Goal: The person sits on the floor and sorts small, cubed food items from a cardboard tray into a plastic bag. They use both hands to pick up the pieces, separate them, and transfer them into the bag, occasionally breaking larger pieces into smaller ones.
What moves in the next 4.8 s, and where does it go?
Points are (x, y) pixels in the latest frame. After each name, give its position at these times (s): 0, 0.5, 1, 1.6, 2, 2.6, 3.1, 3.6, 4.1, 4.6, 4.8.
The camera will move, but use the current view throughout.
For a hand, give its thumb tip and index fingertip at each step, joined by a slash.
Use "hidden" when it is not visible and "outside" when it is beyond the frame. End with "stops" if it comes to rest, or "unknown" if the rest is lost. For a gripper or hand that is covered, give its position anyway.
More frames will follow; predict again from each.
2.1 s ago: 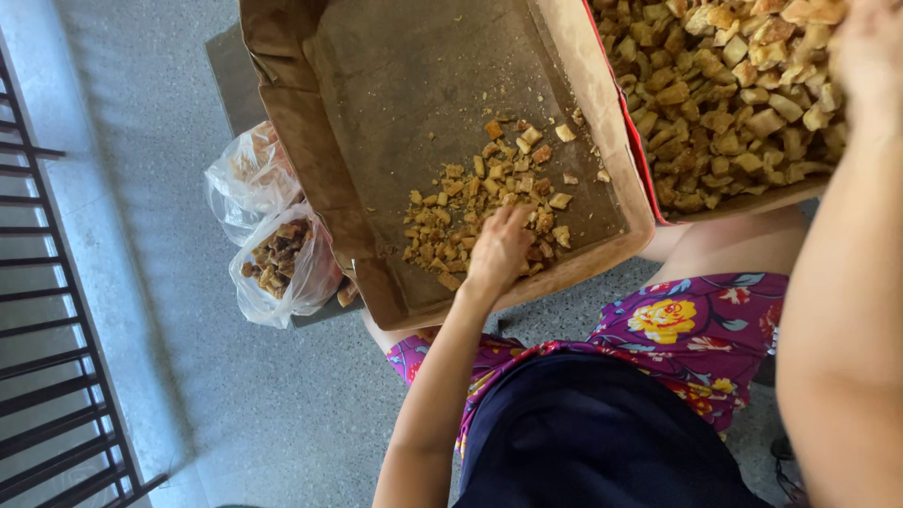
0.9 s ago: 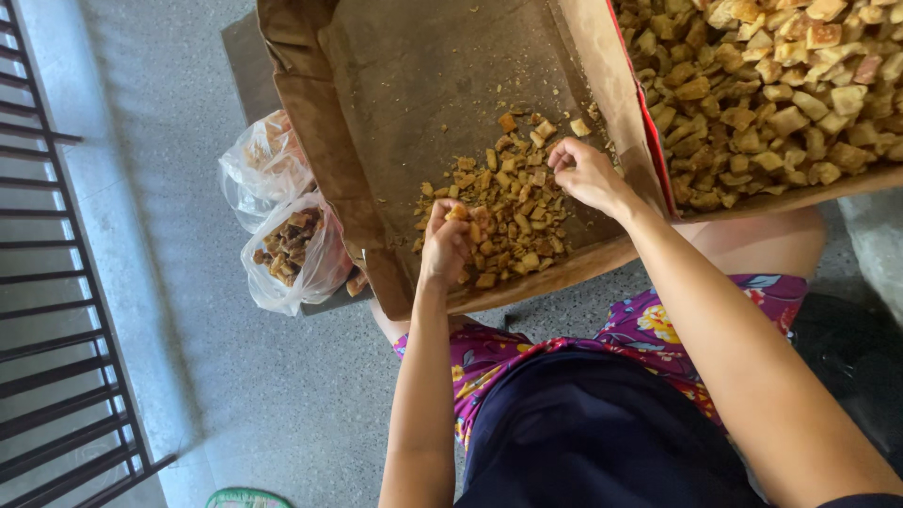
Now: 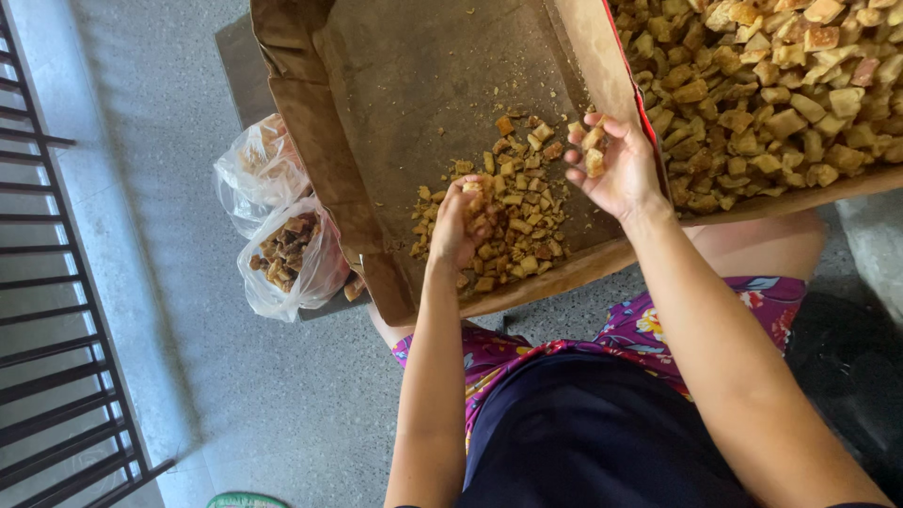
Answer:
orange-brown food cube: (504, 126) (504, 126) (504, 126) (504, 126) (552, 123) (620, 119) hidden hidden hidden (610, 165) (578, 180)
pale yellow food cube: (579, 131) (579, 131) (579, 131) hidden hidden (597, 117) hidden hidden hidden hidden hidden
handful of golden food cubes: (591, 150) (562, 188) hidden hidden hidden hidden hidden hidden hidden hidden hidden
handful of golden food cubes: hidden hidden hidden hidden hidden (606, 122) (611, 141) (605, 148) (598, 156) (590, 165) (563, 184)
left hand: (477, 190)/(484, 183) (507, 166)/(505, 153) (496, 166)/(488, 137) (492, 164)/(490, 151) (514, 141)/(520, 119) (523, 130)/(518, 122) (521, 127)/(527, 119) (490, 162)/(484, 154) (515, 165)/(509, 163) (496, 166)/(493, 156) (547, 153)/(549, 144)
right hand: (605, 122)/(587, 125) (572, 151)/(563, 158) (861, 3)/outside (561, 165)/(553, 132) (564, 175)/(561, 145) (614, 97)/(607, 106) (596, 155)/(595, 148) (602, 186)/(610, 183) (608, 184)/(615, 184) (603, 131)/(578, 125) (603, 136)/(562, 149)

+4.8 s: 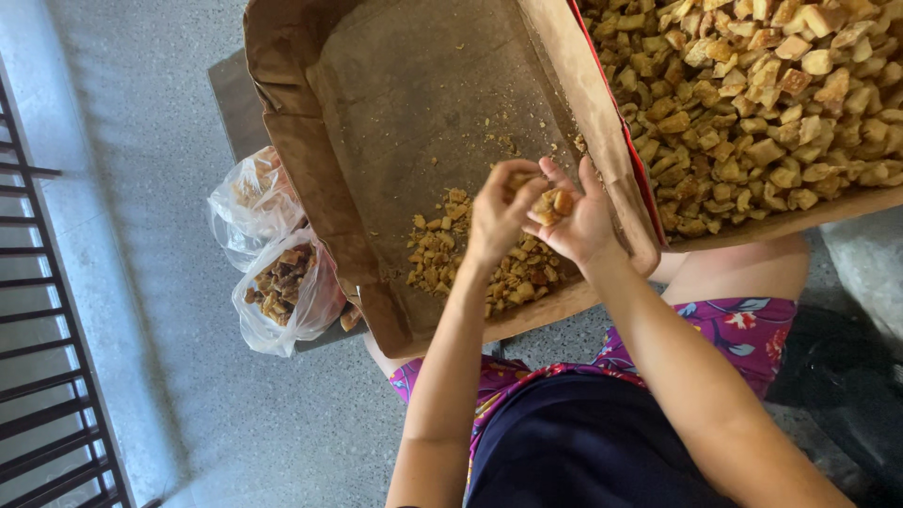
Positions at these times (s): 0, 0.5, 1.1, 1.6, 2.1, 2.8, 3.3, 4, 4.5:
handful of golden food cubes: (549, 206) (670, 149) hidden hidden hidden hidden hidden hidden hidden
handful of golden food cubes: hidden hidden hidden (461, 213) hidden hidden (496, 222) (495, 237) (562, 231)
left hand: (533, 178)/(534, 168) (463, 205)/(466, 201) (490, 211)/(488, 189) (445, 191)/(461, 195) (524, 210)/(521, 201) (514, 215)/(510, 210) (505, 202)/(511, 208) (500, 214)/(510, 210) (483, 225)/(501, 240)
right hand: (586, 161)/(547, 173) (697, 102)/(695, 129) (533, 185)/(526, 165) (543, 180)/(543, 177) (562, 145)/(565, 143) (548, 222)/(548, 211) (573, 197)/(574, 185) (570, 192)/(554, 189) (573, 190)/(562, 204)

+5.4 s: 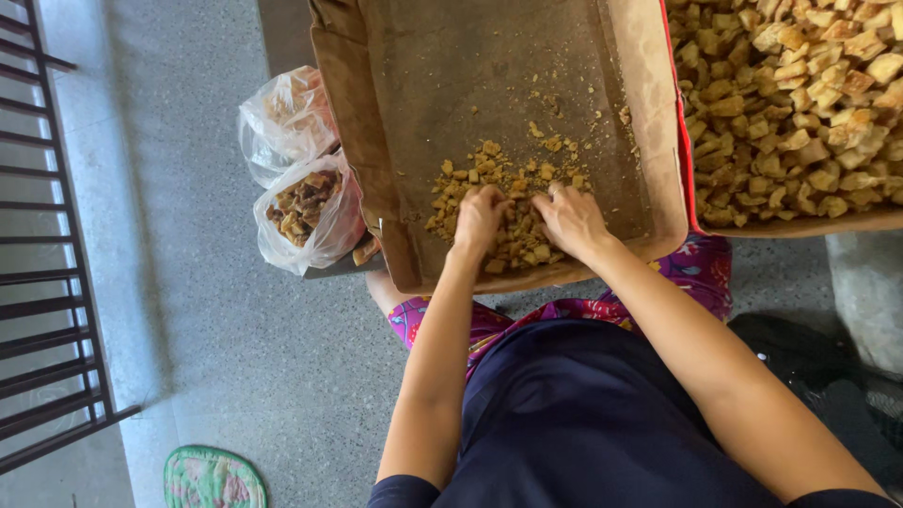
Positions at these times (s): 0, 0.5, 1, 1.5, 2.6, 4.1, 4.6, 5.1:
handful of golden food cubes: hidden (571, 184) (556, 181) (542, 178) (524, 190) (524, 202) (635, 167) (863, 95)
handful of golden food cubes: hidden hidden hidden (428, 221) hidden hidden hidden (685, 103)
left hand: (504, 202)/(500, 191) (515, 217)/(515, 185) (508, 209)/(501, 184) (429, 195)/(431, 199) (470, 206)/(477, 194) (480, 261)/(462, 251) (484, 249)/(466, 247) (683, 98)/(687, 91)
right hand: (554, 214)/(540, 196) (572, 179)/(574, 164) (537, 195)/(531, 187) (538, 183)/(532, 181) (520, 196)/(517, 194) (516, 213)/(531, 200) (510, 208)/(501, 199) (851, 87)/(869, 78)

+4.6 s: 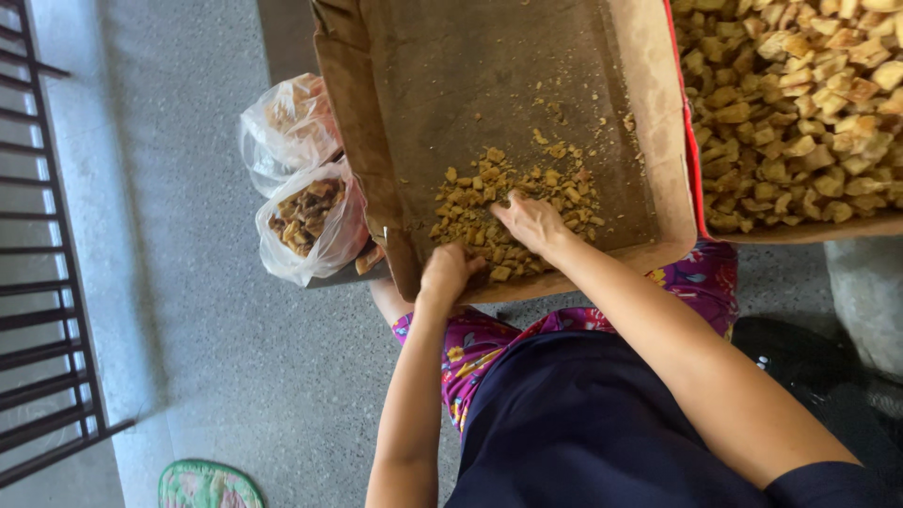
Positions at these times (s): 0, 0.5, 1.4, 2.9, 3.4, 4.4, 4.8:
handful of golden food cubes: (631, 176) (857, 105) hidden hidden hidden hidden hidden
left hand: (481, 258)/(463, 256) (679, 109)/(683, 101) (512, 250)/(509, 228) (474, 225)/(470, 216) (487, 228)/(482, 224) (476, 234)/(472, 215) (479, 229)/(469, 214)
right hand: (506, 216)/(497, 207) (845, 98)/(862, 88) (555, 252)/(554, 225) (558, 222)/(562, 217) (546, 232)/(556, 226) (530, 211)/(524, 202) (525, 208)/(526, 203)

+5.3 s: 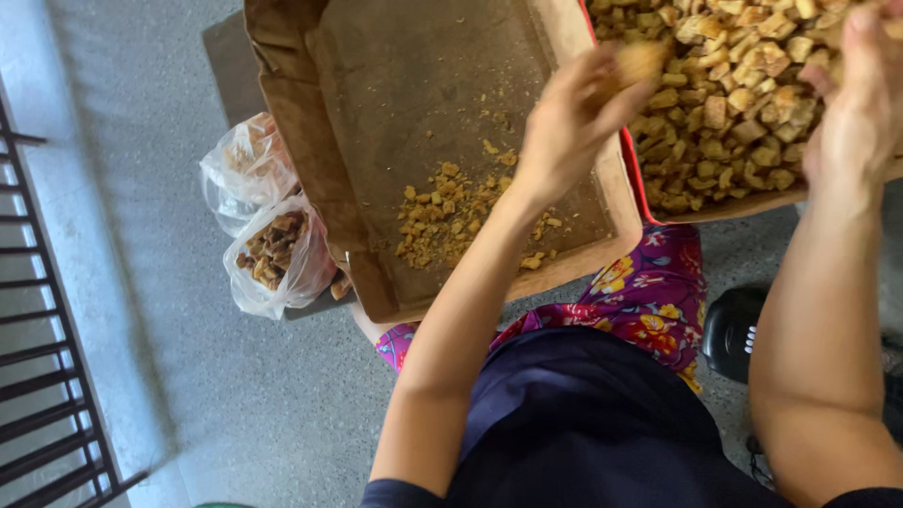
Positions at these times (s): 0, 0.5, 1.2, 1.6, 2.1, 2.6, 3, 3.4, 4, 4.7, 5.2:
handful of golden food cubes: hidden hidden (554, 214) (569, 205) (563, 190) (557, 173) (510, 170) (473, 168) hidden hidden (516, 166)
handful of golden food cubes: hidden hidden hidden hidden hidden (415, 217) (401, 212) (387, 207) hidden hidden hidden
left hand: (629, 107)/(605, 58) (449, 203)/(446, 191) (482, 239)/(479, 226) (458, 220)/(467, 209) (474, 223)/(472, 212) (398, 192)/(412, 204) (442, 223)/(449, 197) (375, 206)/(383, 195) (417, 191)/(404, 180) (425, 224)/(423, 210) (435, 204)/(432, 197)
right hand: (862, 43)/(871, 6) (619, 176)/(617, 165) (555, 207)/(546, 209) (576, 177)/(571, 191) (509, 205)/(514, 196) (541, 151)/(540, 158) (462, 183)/(456, 177) (471, 172)/(471, 167) (459, 166)/(455, 155) (451, 201)/(445, 192) (516, 153)/(506, 154)

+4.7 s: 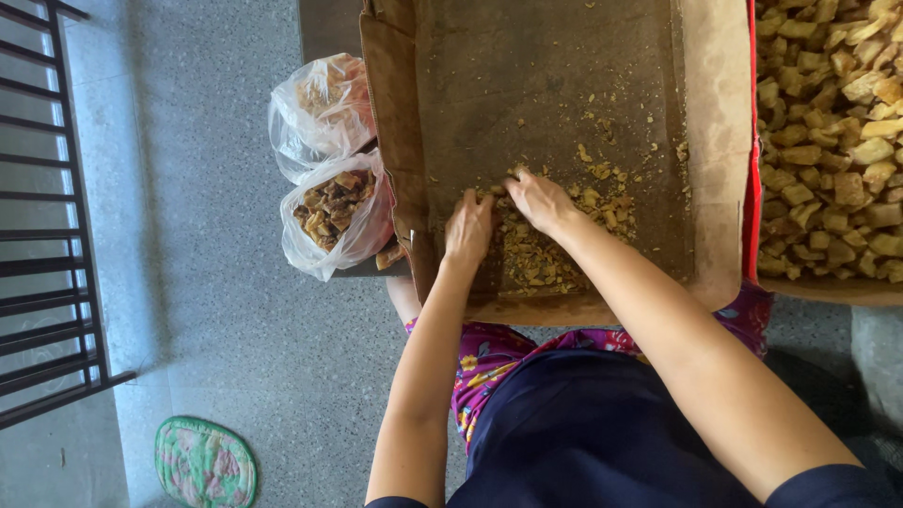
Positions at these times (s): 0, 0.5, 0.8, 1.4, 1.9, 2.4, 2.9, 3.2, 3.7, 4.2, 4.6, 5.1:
handful of small golden food bits: hidden hidden hidden hidden hidden hidden (646, 210) (683, 192) (630, 211) stops
left hand: (485, 211)/(486, 196) (502, 194)/(500, 186) (546, 158)/(538, 142) (560, 157)/(554, 132) (454, 243)/(449, 227) (551, 195)/(555, 186) (586, 212)/(582, 199) (563, 199)/(557, 194) (500, 228)/(501, 222) (477, 224)/(484, 214) (488, 201)/(489, 194) (531, 180)/(531, 175)
right hand: (516, 193)/(512, 181) (622, 170)/(610, 167) outside outside (629, 207)/(623, 187) (612, 222)/(615, 200) (655, 186)/(649, 185) (688, 177)/(680, 184) (627, 211)/(627, 210) (617, 198)/(607, 197) (575, 208)/(580, 202) (638, 195)/(622, 189)

